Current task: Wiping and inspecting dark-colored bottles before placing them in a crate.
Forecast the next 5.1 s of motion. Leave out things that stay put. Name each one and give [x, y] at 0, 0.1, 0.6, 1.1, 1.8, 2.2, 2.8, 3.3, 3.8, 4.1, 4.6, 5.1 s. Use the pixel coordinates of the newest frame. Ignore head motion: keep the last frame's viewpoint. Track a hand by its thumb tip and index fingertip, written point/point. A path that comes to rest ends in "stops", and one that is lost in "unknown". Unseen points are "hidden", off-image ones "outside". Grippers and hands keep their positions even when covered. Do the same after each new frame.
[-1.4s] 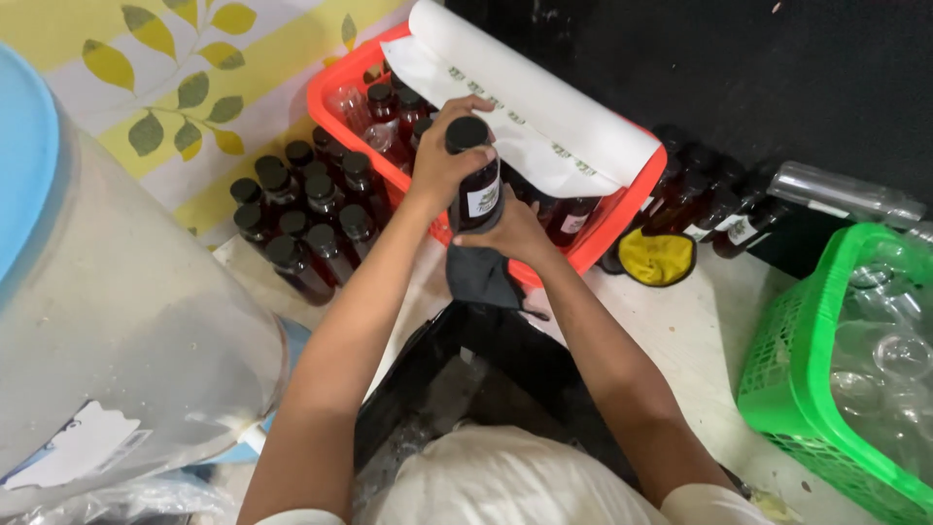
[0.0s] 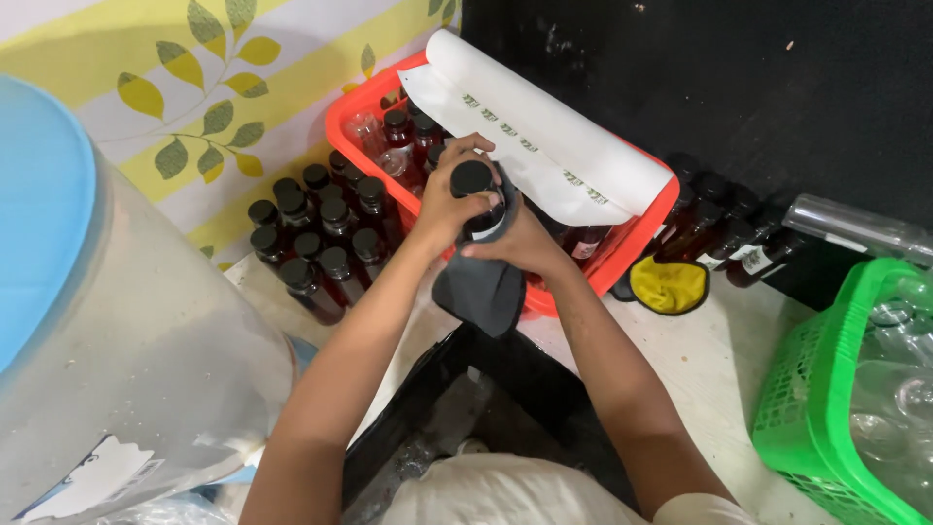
dark bottle with black cap and white label: [478, 200] [476, 200] [483, 208] [478, 190] [486, 196] [483, 187] [488, 194] [483, 194] [488, 209] [491, 208] [496, 200] [495, 185]
dark gray cloth: [483, 284] [484, 285] [489, 299] [474, 276] [482, 283] [493, 267] [496, 280] [484, 271] [498, 293] [500, 304] [498, 289] [489, 266]
left hand: [502, 201]/[496, 182] [499, 202]/[496, 181] [505, 193]/[499, 176] [502, 196]/[502, 182] [510, 193]/[521, 154] [507, 187]/[513, 129] [514, 209]/[529, 145] [508, 200]/[518, 148] [507, 203]/[510, 179] [512, 195]/[513, 177] [518, 191]/[516, 171] [520, 190]/[520, 173]
right hand: [450, 262]/[469, 174] [451, 266]/[478, 204] [458, 272]/[499, 197] [448, 244]/[467, 181] [463, 257]/[491, 171] [457, 221]/[491, 130] [450, 246]/[498, 168] [489, 204]/[480, 180] [465, 267]/[501, 195] [467, 272]/[501, 209] [469, 258]/[499, 175] [452, 227]/[518, 158]

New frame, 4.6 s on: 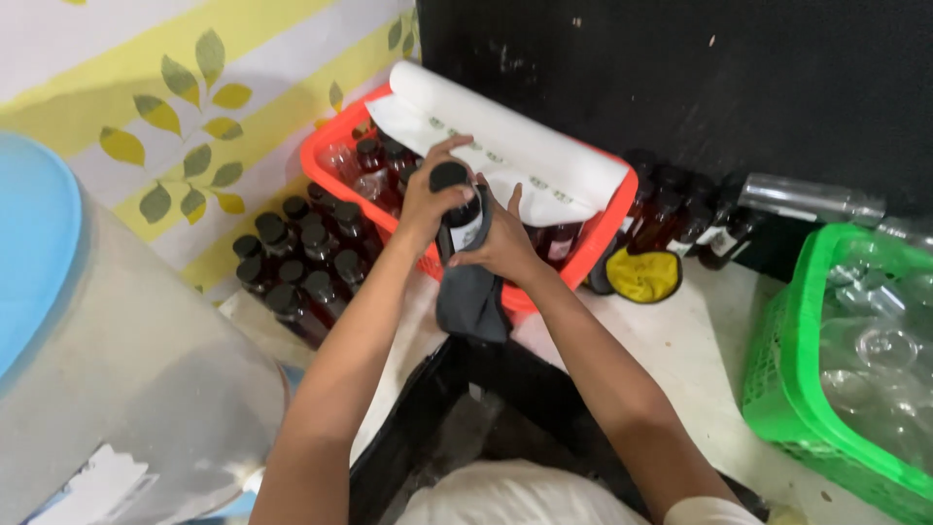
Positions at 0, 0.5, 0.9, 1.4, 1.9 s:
dark gray cloth: [471, 292] [460, 271] [464, 293] [461, 287] [457, 293]
right hand: [439, 264]/[461, 185] [420, 237]/[477, 168] [422, 257]/[483, 199] [440, 254]/[472, 182] [420, 261]/[474, 194]

